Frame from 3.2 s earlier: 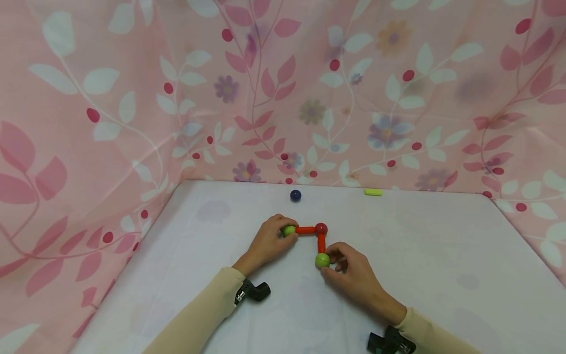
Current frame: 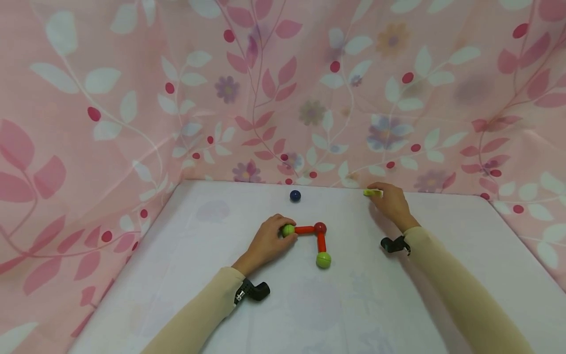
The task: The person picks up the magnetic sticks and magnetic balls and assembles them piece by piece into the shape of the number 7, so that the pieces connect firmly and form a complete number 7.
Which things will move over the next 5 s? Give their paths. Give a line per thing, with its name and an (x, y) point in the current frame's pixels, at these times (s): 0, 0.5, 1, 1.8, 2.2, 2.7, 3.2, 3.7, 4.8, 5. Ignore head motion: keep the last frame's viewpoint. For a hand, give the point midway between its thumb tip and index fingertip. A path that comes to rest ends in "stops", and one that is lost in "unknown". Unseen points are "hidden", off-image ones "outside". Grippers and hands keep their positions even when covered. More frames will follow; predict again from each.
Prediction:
yellow-green magnetic stick: (372, 193) (369, 194) (370, 195) (370, 197) (369, 198) (369, 198) (369, 198) (367, 199) (355, 206) (352, 208)
right hand: (369, 191) (370, 196) (370, 195) (369, 198) (369, 199) (368, 199) (368, 200) (365, 201) (354, 207) (351, 209)

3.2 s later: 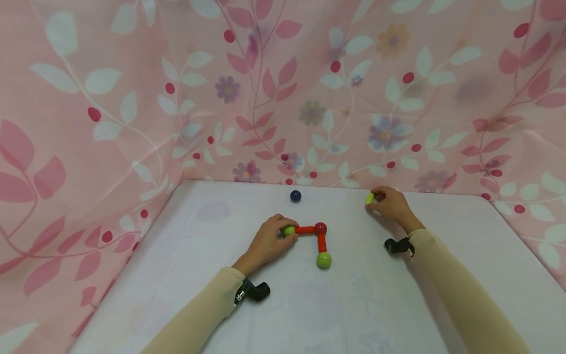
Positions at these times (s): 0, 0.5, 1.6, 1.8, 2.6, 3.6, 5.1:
yellow-green magnetic stick: (370, 199) (367, 199) (356, 206) (353, 208) (349, 218) (345, 235) (339, 257)
right hand: (368, 201) (365, 201) (354, 207) (351, 210) (347, 219) (343, 237) (336, 260)

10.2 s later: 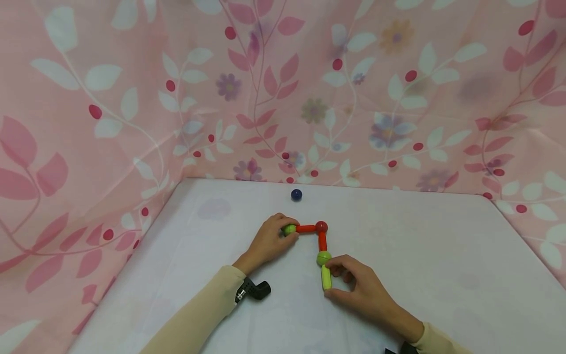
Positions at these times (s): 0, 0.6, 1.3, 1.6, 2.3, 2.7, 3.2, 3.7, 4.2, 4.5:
right hand: (325, 281) (324, 280) (327, 272) (332, 249) (327, 206) (318, 197) (309, 191) (300, 192) (297, 197) (294, 202)

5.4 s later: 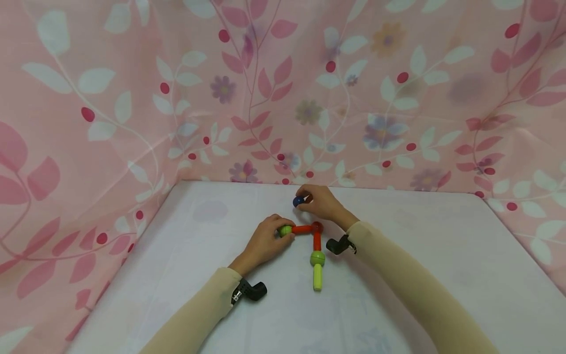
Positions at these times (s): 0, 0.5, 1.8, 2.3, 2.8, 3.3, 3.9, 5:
dark blue magnetic ball: (298, 202) (301, 198) (311, 208) (314, 215) (316, 220) (318, 224) (321, 237) (323, 266)
right hand: (295, 202) (298, 199) (309, 209) (312, 216) (313, 220) (317, 226) (319, 239) (321, 270)

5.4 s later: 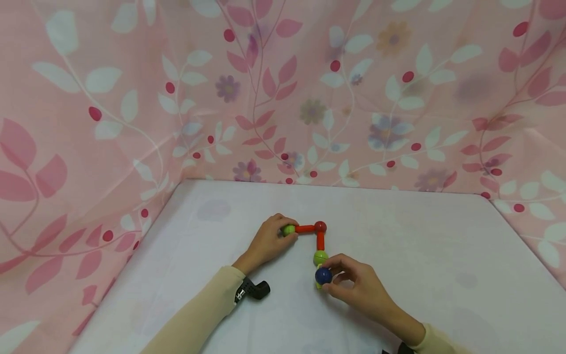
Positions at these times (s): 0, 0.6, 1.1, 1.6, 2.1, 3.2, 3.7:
yellow-green magnetic stick: (318, 285) (318, 285) (318, 285) (321, 270) stops
dark blue magnetic ball: (324, 276) (323, 284) (321, 290) stops
right hand: (320, 278) (319, 285) (318, 292) stops

